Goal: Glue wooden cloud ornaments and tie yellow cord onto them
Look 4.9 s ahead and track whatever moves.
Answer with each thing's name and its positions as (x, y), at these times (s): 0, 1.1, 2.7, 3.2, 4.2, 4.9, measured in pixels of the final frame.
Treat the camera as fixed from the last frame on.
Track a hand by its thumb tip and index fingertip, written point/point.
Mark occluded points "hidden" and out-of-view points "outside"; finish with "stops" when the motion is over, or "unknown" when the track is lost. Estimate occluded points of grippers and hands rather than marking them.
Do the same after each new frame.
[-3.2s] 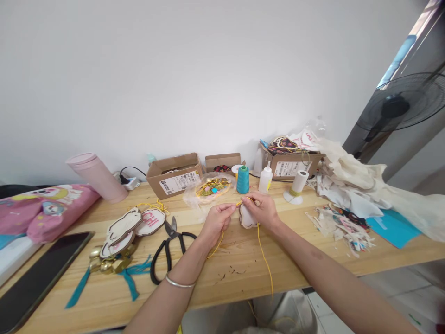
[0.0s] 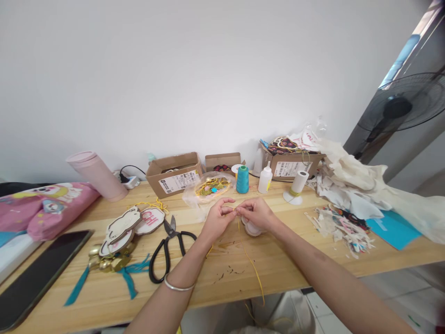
wooden cloud ornament: (253, 228) (254, 228) (255, 225) (255, 225) (248, 217) (248, 217)
yellow cord: (247, 249) (246, 244) (256, 245) (262, 238) (265, 230) (265, 225)
left hand: (239, 211)/(234, 202) (235, 209)/(233, 199) (234, 213)/(235, 204) (236, 216)/(237, 216) (236, 207)/(236, 205) (238, 209)/(238, 205)
right hand: (237, 209)/(235, 213) (239, 208)/(236, 208) (245, 210)/(246, 202) (242, 208)/(246, 215) (248, 191)/(245, 197) (249, 189)/(248, 194)

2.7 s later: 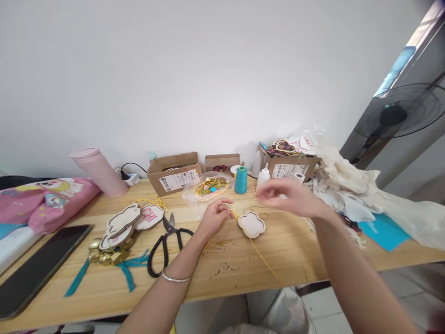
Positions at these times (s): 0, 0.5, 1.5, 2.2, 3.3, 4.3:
wooden cloud ornament: (252, 224) (252, 224) (245, 216) (245, 216) (245, 224) (242, 225)
yellow cord: (252, 243) (258, 237) (261, 229) (261, 223) (256, 244) (256, 236)
left hand: (231, 212)/(233, 203) (233, 215)/(235, 215) (234, 206)/(233, 204) stops
right hand: (242, 208)/(243, 202) (239, 207)/(243, 214) (246, 191)/(243, 196) (247, 189)/(246, 194) (236, 205)/(233, 208) (237, 202)/(235, 204)

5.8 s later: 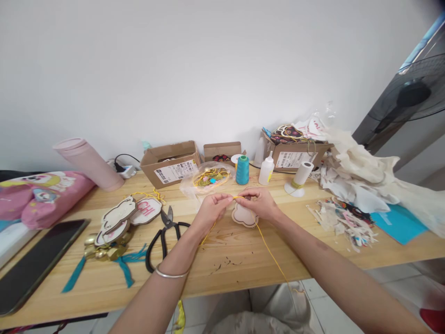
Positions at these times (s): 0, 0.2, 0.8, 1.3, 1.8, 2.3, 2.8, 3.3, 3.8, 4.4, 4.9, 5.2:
left hand: (235, 198)/(233, 201) (236, 198)/(233, 200) (233, 197)/(231, 203) (234, 198)/(232, 201) (233, 199)/(233, 203) (235, 200)/(234, 199) (234, 200)/(233, 201) (236, 198)/(234, 201) (234, 198)/(233, 202) (235, 199)/(233, 202) (233, 198)/(231, 205) (235, 199)/(227, 208)

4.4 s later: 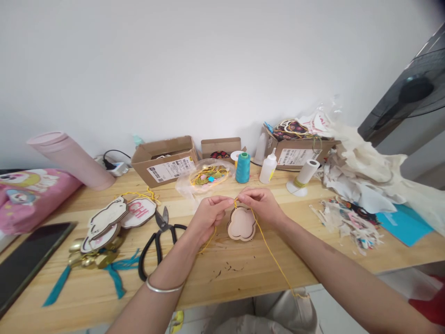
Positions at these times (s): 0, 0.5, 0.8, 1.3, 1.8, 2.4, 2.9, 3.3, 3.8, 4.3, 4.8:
wooden cloud ornament: (242, 225) (241, 225) (241, 226) (242, 224) (241, 221) (257, 223) (254, 221) (250, 223) stops
yellow cord: (261, 231) (260, 238) (260, 238) (259, 233) (259, 227) (268, 241) (266, 239) stops
left hand: (236, 200)/(234, 203) (234, 200)/(231, 206) (236, 200)/(227, 210) (236, 200)/(235, 205) (236, 200)/(235, 202) (239, 205)/(239, 203) (239, 203)/(238, 205) stops
right hand: (238, 197)/(238, 203) (234, 205)/(234, 203) (234, 205)/(235, 206) (237, 201)/(237, 202) (240, 196)/(240, 197) (241, 199)/(240, 201) (240, 199)/(240, 201) (240, 200)/(239, 201) (240, 200)/(239, 201) (241, 199)/(239, 201) (238, 202)/(237, 204)

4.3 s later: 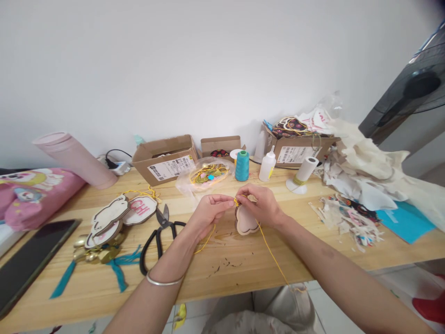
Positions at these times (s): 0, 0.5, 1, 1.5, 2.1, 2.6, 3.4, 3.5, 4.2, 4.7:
yellow cord: (262, 234) (262, 237) (260, 238) (258, 239) (259, 235) (259, 233) (260, 235) (260, 235) (262, 235) (266, 222)
right hand: (239, 197)/(237, 198) (236, 199)/(235, 202) (236, 201)/(232, 199) (238, 201)/(234, 198) (237, 201)/(234, 200) (236, 199)/(237, 198) (236, 199)/(239, 197) (237, 199)/(240, 197) (236, 198)/(237, 195) (243, 192)/(243, 189)

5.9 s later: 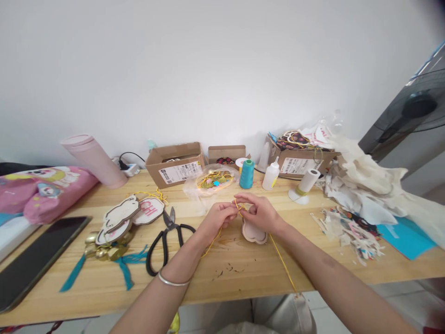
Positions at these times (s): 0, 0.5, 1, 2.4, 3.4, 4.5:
yellow cord: (272, 240) (269, 242) (255, 239) (254, 243) (258, 255) (258, 255)
left hand: (242, 208)/(232, 217) (240, 204)/(240, 212) (235, 200)/(237, 205) (237, 201)/(237, 203) (241, 211)/(243, 212) (240, 210)/(241, 212)
right hand: (242, 210)/(233, 197) (241, 208)/(236, 200) (242, 204)/(238, 206) (245, 203)/(243, 205) (249, 211)/(247, 212) (247, 211)/(246, 212)

